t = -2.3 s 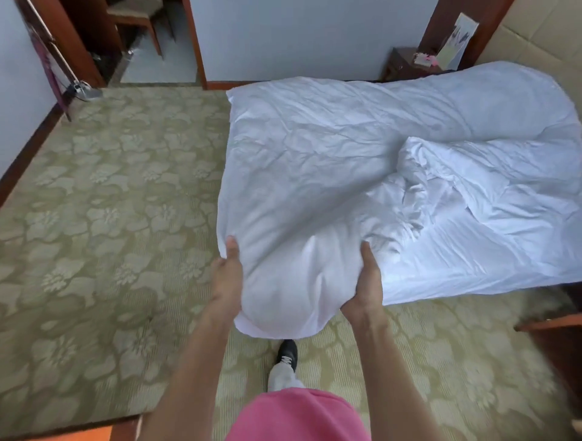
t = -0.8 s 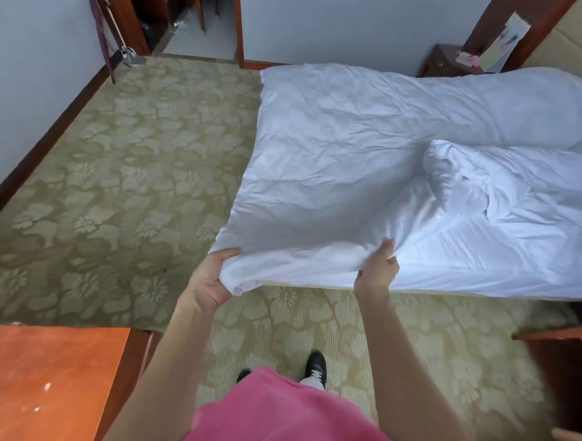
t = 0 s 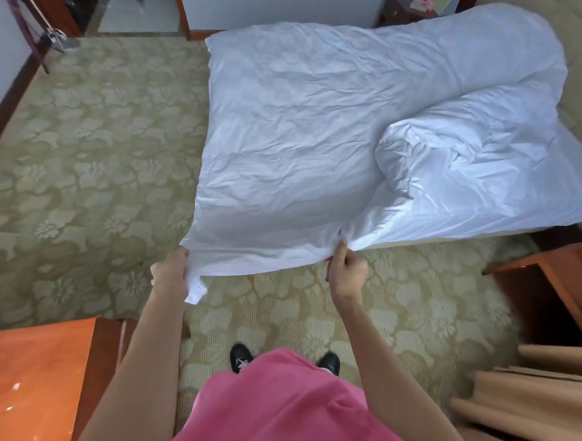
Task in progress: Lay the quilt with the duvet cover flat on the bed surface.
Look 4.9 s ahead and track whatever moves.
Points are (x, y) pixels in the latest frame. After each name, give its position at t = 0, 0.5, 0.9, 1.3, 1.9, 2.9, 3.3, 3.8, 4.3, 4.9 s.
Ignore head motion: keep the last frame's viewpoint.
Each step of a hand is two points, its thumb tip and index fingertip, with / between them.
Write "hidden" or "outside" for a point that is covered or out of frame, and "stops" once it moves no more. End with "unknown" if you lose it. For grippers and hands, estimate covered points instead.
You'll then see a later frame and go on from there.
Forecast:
white quilt in duvet cover: (350, 136) (333, 127) (333, 127) (333, 127) (333, 127) (333, 127) (440, 91) (419, 110) (469, 90) outside
left hand: (188, 253)/(176, 263) (346, 257)/(347, 260) (411, 235)/(408, 238) (509, 197)/(509, 202) (571, 162)/(572, 166) (535, 138)/(534, 143) (467, 137)/(460, 132) (433, 141)/(434, 138) (482, 126)/(479, 123) outside
right hand: (343, 241)/(333, 273) (423, 281)/(439, 287) (495, 266)/(505, 264) outside outside (566, 143)/(578, 139) (491, 137)/(491, 138) (472, 152)/(469, 154) (537, 119)/(531, 117) outside

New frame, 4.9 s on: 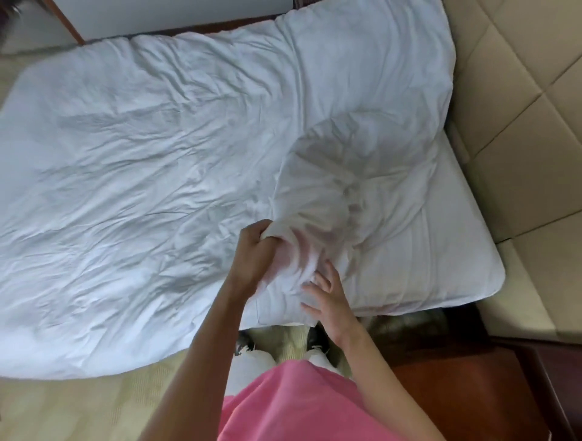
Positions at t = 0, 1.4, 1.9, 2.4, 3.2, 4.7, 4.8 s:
white quilt in duvet cover: (214, 182) (190, 251) (226, 245) (247, 237) (255, 254) (304, 271) (324, 276)
left hand: (275, 242)/(286, 243) (362, 410)/(365, 314) (408, 358)/(403, 354) (391, 383)/(390, 385) (422, 386)/(419, 360) (570, 413)/outside outside
right hand: (302, 283)/(321, 257) (381, 318)/(419, 292) (423, 325)/(428, 308) (447, 357)/(449, 351) (503, 413)/(479, 419) outside outside

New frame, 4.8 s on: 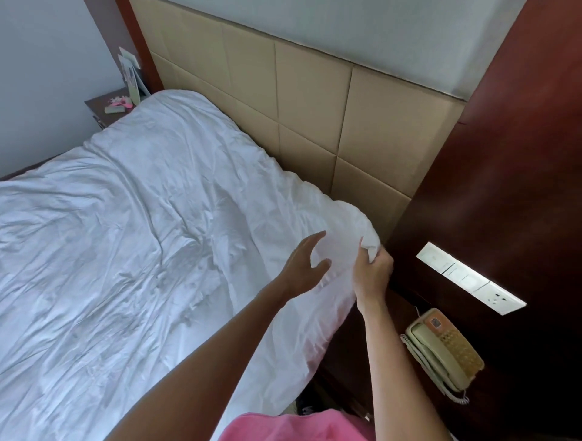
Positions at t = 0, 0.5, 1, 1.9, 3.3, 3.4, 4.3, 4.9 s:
white quilt in duvet cover: (141, 273) (249, 220) (211, 228) (104, 267) (113, 123) (117, 124) (113, 244) (113, 244)
left hand: (329, 258)/(325, 233) (445, 243)/(443, 225) (414, 230)/(399, 214) (222, 242)/(226, 238) (142, 85)/(143, 81) (148, 87)/(149, 83) (172, 190)/(178, 190) (134, 285)/(141, 287)
right hand: (361, 243)/(357, 236) (488, 234)/(486, 224) (424, 207)/(425, 206) (327, 154)/(324, 154) (237, 60)/(235, 61) (239, 63)/(237, 64) (218, 150)/(215, 151) (196, 214)/(185, 218)

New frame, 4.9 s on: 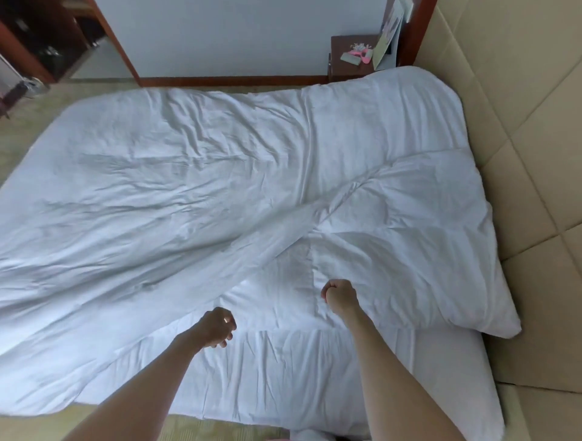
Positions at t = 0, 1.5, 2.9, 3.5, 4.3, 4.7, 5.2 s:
white quilt in duvet cover: (255, 205) (140, 229) (126, 183) (126, 181) (63, 211) outside outside
left hand: (227, 325)/(231, 332) (60, 378)/(70, 381) (57, 164)/(57, 174) (64, 239)/(68, 242) outside outside outside
right hand: (335, 300)/(320, 300) (160, 316)/(174, 323) (141, 158)/(157, 170) (127, 230)/(126, 232) outside/(37, 310) outside outside

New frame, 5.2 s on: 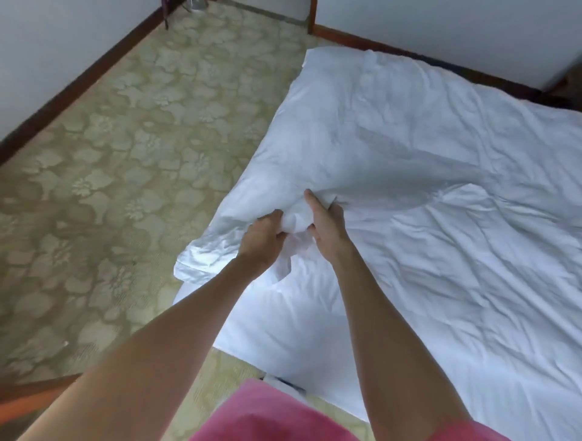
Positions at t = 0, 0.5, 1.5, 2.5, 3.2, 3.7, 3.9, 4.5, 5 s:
white quilt in duvet cover: (427, 191) (411, 161) (340, 80) (315, 56) (467, 223) stops
left hand: (286, 227)/(282, 226) (277, 181)/(274, 185) (244, 91)/(238, 94) (252, 63)/(258, 65) (232, 51)/(227, 54) outside/(280, 1) outside outside outside
right hand: (303, 191)/(304, 196) (287, 157)/(290, 161) (182, 126)/(245, 124) (205, 101)/(211, 106) (214, 91)/(209, 93) (293, 32)/(291, 21) (304, 16)/(303, 5) outside outside

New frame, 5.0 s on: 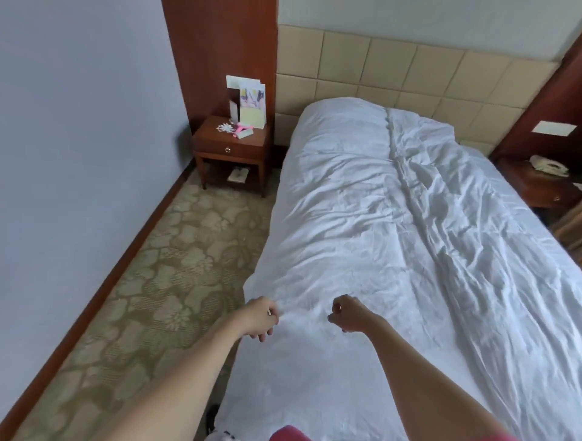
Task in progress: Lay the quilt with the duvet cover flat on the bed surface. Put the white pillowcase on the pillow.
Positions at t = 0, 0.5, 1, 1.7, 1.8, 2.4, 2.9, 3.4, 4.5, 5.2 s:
white quilt in duvet cover: (391, 236) (391, 236) (391, 236) (391, 236) (391, 236) (391, 236) (391, 236) (391, 236) (341, 90) (329, 76)
left hand: (270, 315)/(275, 324) (175, 227)/(176, 235) (207, 167)/(207, 173) (252, 124)/(252, 128) (255, 114)/(255, 118) (281, 105)/(281, 108) (298, 89)/(297, 92) (299, 90)/(298, 93) (312, 97)/(315, 97) (315, 74)/(310, 73)
right hand: (336, 317)/(338, 318) (231, 229)/(234, 226) (252, 177)/(251, 176) (285, 139)/(286, 136) (287, 127)/(288, 125) (308, 111)/(308, 108) (317, 94)/(318, 93) (316, 100)/(320, 96) (332, 85)/(332, 83) (297, 84)/(302, 90)

